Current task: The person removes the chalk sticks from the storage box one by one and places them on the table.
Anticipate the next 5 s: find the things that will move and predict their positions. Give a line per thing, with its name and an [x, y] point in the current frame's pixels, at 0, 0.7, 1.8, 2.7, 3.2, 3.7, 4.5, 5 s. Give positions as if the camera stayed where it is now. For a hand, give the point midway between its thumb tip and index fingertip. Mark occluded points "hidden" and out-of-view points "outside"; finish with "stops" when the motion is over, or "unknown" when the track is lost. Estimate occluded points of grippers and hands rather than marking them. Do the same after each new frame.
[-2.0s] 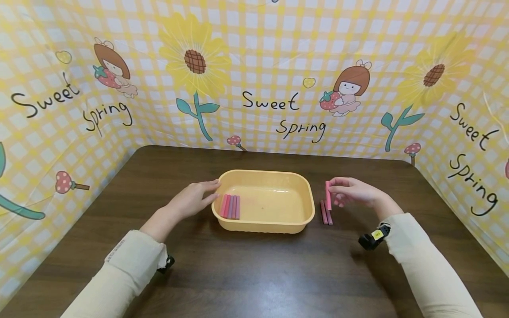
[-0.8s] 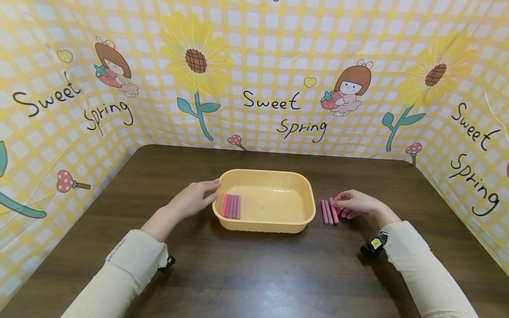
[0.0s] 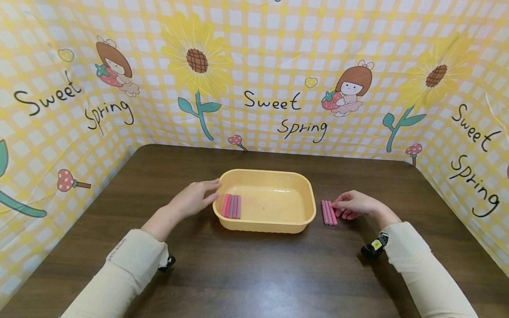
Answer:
right hand: [323, 206] [310, 190] [264, 183] [244, 189] [235, 197] [233, 201] [233, 201] [238, 197]

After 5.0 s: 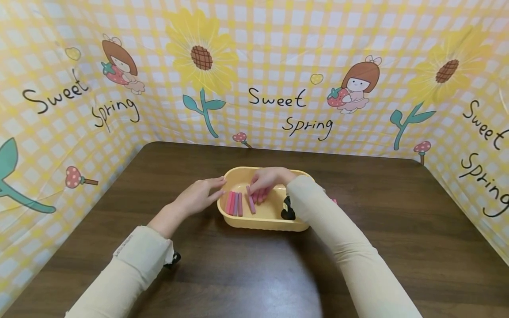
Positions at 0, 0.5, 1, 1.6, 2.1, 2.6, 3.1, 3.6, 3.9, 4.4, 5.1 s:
lilac-pink chalk stick: [250, 201] [258, 193] [268, 187] [283, 184] [304, 185] [324, 191] [342, 199] [345, 208] [344, 209] stops
right hand: [242, 195] [249, 186] [260, 181] [275, 179] [295, 180] [314, 184] [332, 193] [334, 201] [332, 203] [334, 203] [311, 183]

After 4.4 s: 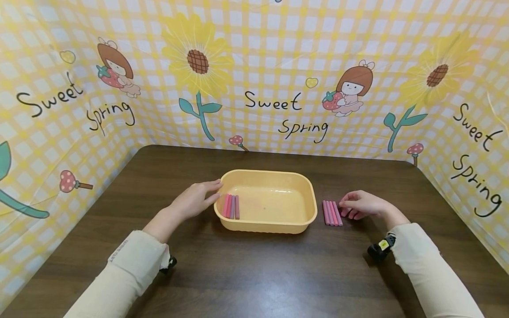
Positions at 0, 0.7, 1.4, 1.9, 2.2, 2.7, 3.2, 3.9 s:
right hand: [330, 204] [307, 185] [270, 179] [251, 182] [243, 185] [236, 191] [233, 201] [231, 204]

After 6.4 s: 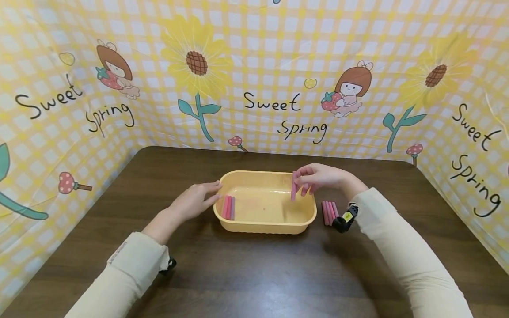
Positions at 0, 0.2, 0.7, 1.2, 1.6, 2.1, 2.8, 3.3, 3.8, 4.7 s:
dusty pink chalk stick: [293, 186] [298, 188] [314, 192] [333, 197] [342, 204] [343, 212] stops
right hand: [284, 184] [289, 186] [304, 189] [323, 193] [332, 200] [332, 208] [331, 210] [325, 196] [290, 185] [248, 187]

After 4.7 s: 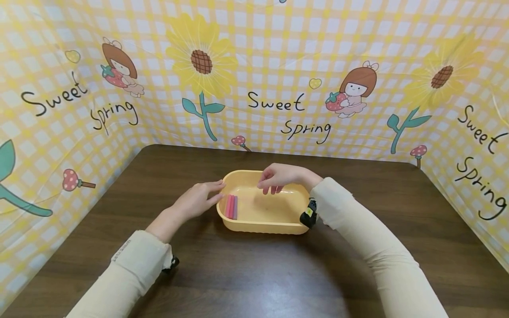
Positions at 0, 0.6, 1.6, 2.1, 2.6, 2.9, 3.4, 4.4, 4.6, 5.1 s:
purple chalk stick: [235, 208] [235, 208] [235, 208] [237, 208] [240, 207] [240, 208] [243, 203] [262, 191] [268, 190] [282, 189]
right hand: [251, 187] [238, 193] [229, 202] [231, 203] [232, 202] [232, 203] [235, 199] [254, 186] [259, 186] [274, 184]

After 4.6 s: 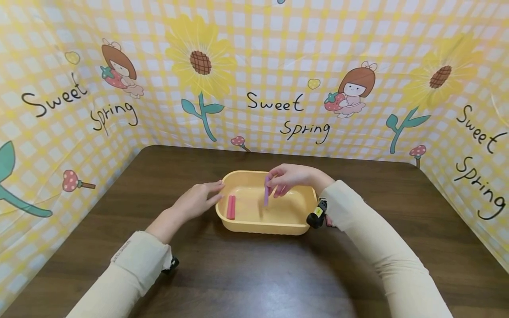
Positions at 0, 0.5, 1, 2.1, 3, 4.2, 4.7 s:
purple chalk stick: [266, 190] [281, 189] [296, 190] [331, 193] [349, 205] [348, 216] [347, 217]
right hand: [258, 186] [273, 185] [288, 185] [320, 188] [337, 200] [335, 205] [317, 188]

